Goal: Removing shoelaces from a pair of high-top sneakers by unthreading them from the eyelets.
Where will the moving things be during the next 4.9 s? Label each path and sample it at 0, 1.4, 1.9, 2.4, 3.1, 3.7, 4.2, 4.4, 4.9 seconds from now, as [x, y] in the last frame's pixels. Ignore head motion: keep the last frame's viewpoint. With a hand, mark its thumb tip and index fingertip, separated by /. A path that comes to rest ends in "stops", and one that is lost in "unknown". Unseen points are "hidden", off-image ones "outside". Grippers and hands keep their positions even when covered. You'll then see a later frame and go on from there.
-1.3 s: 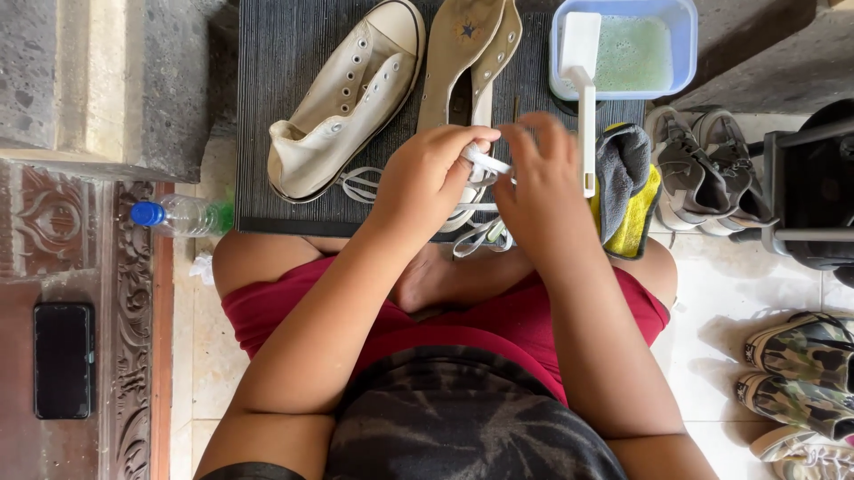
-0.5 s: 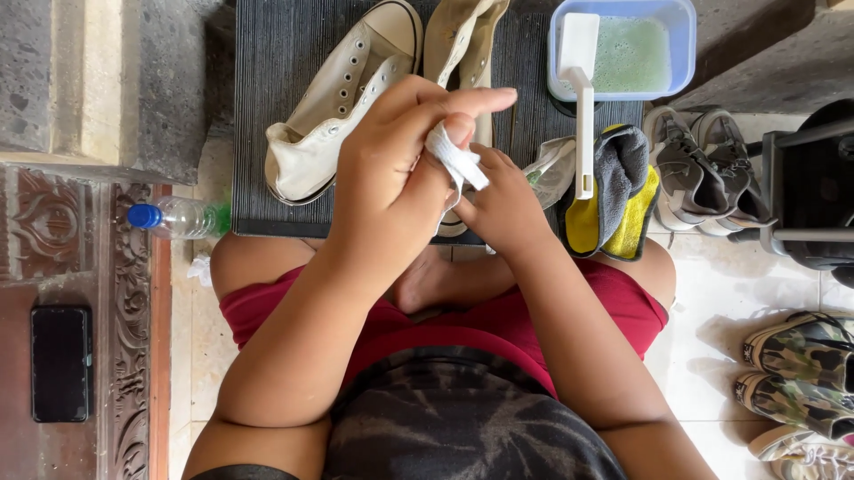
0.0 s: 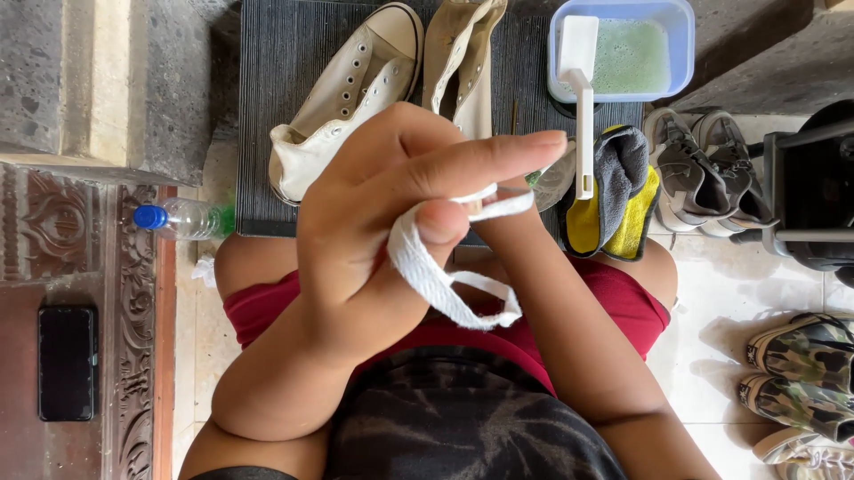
white shoelace: [440, 273] [429, 271] [484, 227] [486, 229] [496, 221] [470, 176] [427, 176] [439, 163] [466, 177]
beige high-top sneaker with star logo: [459, 83] [463, 95] [466, 100] [467, 101] [467, 106] [470, 98] [469, 94] [469, 91] [452, 108]
left hand: [438, 212]/[531, 149] [483, 255]/[503, 187] [494, 224]/[462, 127] [499, 221]/[460, 128] [462, 174]/[468, 180] [465, 141]/[473, 144] [413, 124]/[455, 136] [424, 140]/[464, 122] [442, 179]/[477, 168]
right hand: [438, 185]/[450, 168] [453, 198]/[453, 175] [467, 178]/[461, 164] [478, 172]/[465, 172] [496, 162]/[490, 160] [480, 192]/[486, 154] [477, 189]/[473, 182] [470, 179]/[472, 171] [474, 160]/[473, 163]

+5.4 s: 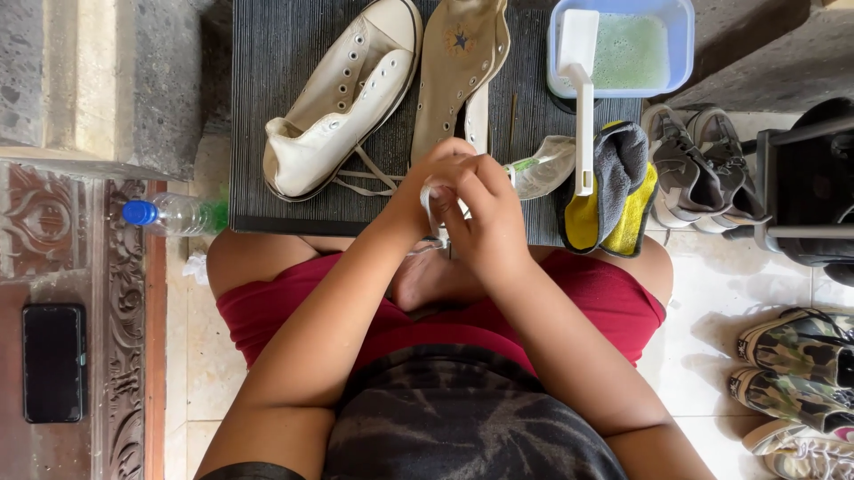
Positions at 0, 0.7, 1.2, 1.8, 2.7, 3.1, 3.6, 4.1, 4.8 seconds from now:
white shoelace: [435, 207] [415, 187] [417, 189] [432, 190] [423, 202] [408, 195] [403, 202] [405, 205] [410, 212]
green toothbrush: [520, 164] [493, 170] [493, 173] [496, 160] [502, 173] [515, 177] [528, 166] stops
left hand: [462, 171]/[483, 167] [448, 144]/[458, 175] [446, 142]/[457, 176] [471, 173]/[473, 167] [451, 175]/[438, 187] [450, 156]/[444, 188] [400, 124]/[408, 176] [371, 100]/[405, 172] [447, 142]/[416, 165]
right hand: [436, 182]/[430, 179] [511, 172]/[489, 160] [488, 191]/[490, 178] [479, 181]/[478, 179] [499, 173]/[504, 176] [523, 178]/[510, 187] [505, 176]/[460, 153] [460, 181]/[458, 170] [449, 172]/[443, 165]

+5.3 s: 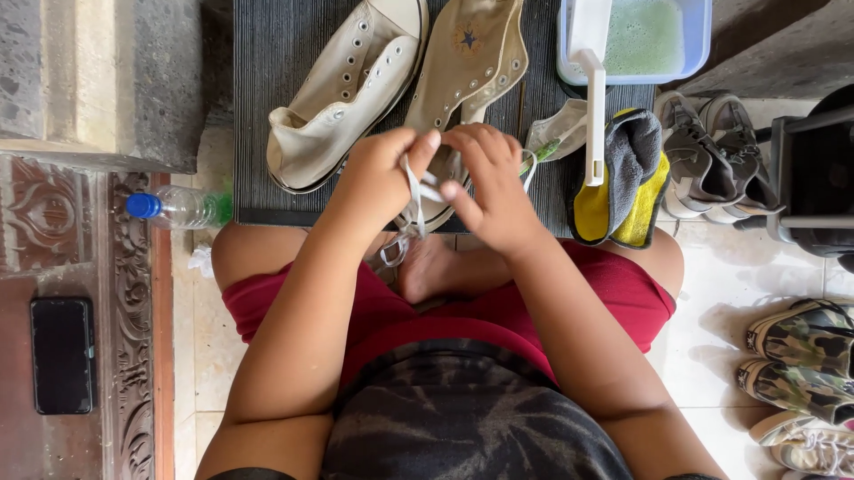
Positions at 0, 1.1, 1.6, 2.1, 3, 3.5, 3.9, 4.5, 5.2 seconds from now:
white shoelace: [415, 197] [501, 171] [388, 156] [380, 171] [343, 158] [232, 142] [439, 136] [426, 132] [463, 172]
beige high-top sneaker with star logo: [460, 91] [450, 101] [450, 101] [449, 102] [459, 90] [458, 84] [467, 68] stops
left hand: [437, 134]/[409, 174] [507, 250]/[496, 239] [335, 120]/[360, 154] [379, 192]/[380, 153] [346, 151]/[344, 140] [89, 125]/[130, 76] [452, 133]/[458, 69] [439, 146]/[455, 76] [492, 184]/[463, 179]
right hand: [442, 186]/[439, 140] [579, 83]/[558, 56] [455, 157]/[443, 162] [400, 236]/[385, 194] [432, 210]/[413, 177] [404, 238]/[394, 225] [518, 135]/[484, 136] [597, 58]/[597, 57] [487, 135]/[476, 165]

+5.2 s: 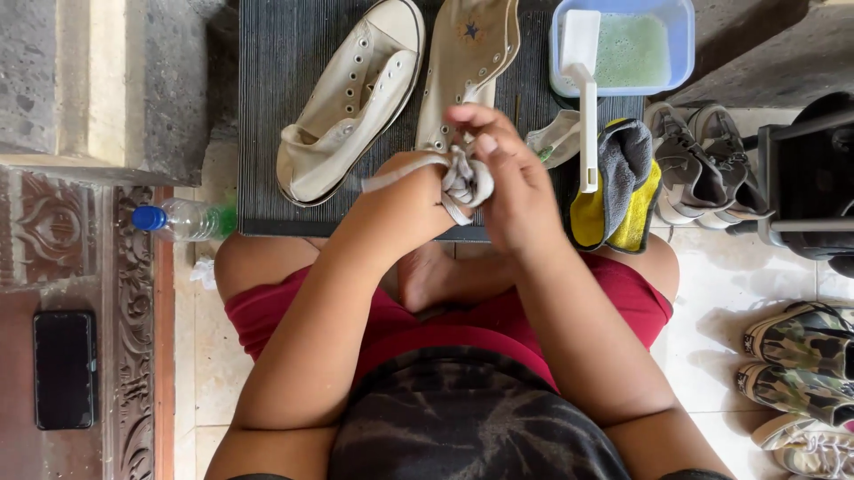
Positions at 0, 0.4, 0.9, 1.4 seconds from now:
white shoelace: [460, 179] [440, 155] [456, 144] [469, 134]
left hand: [489, 190]/[461, 186] [466, 179]/[457, 188] [456, 145]/[438, 121] [387, 146]/[364, 99]
right hand: [484, 143]/[473, 172] [426, 180]/[429, 141] [462, 141]/[463, 130] [491, 125]/[469, 106]

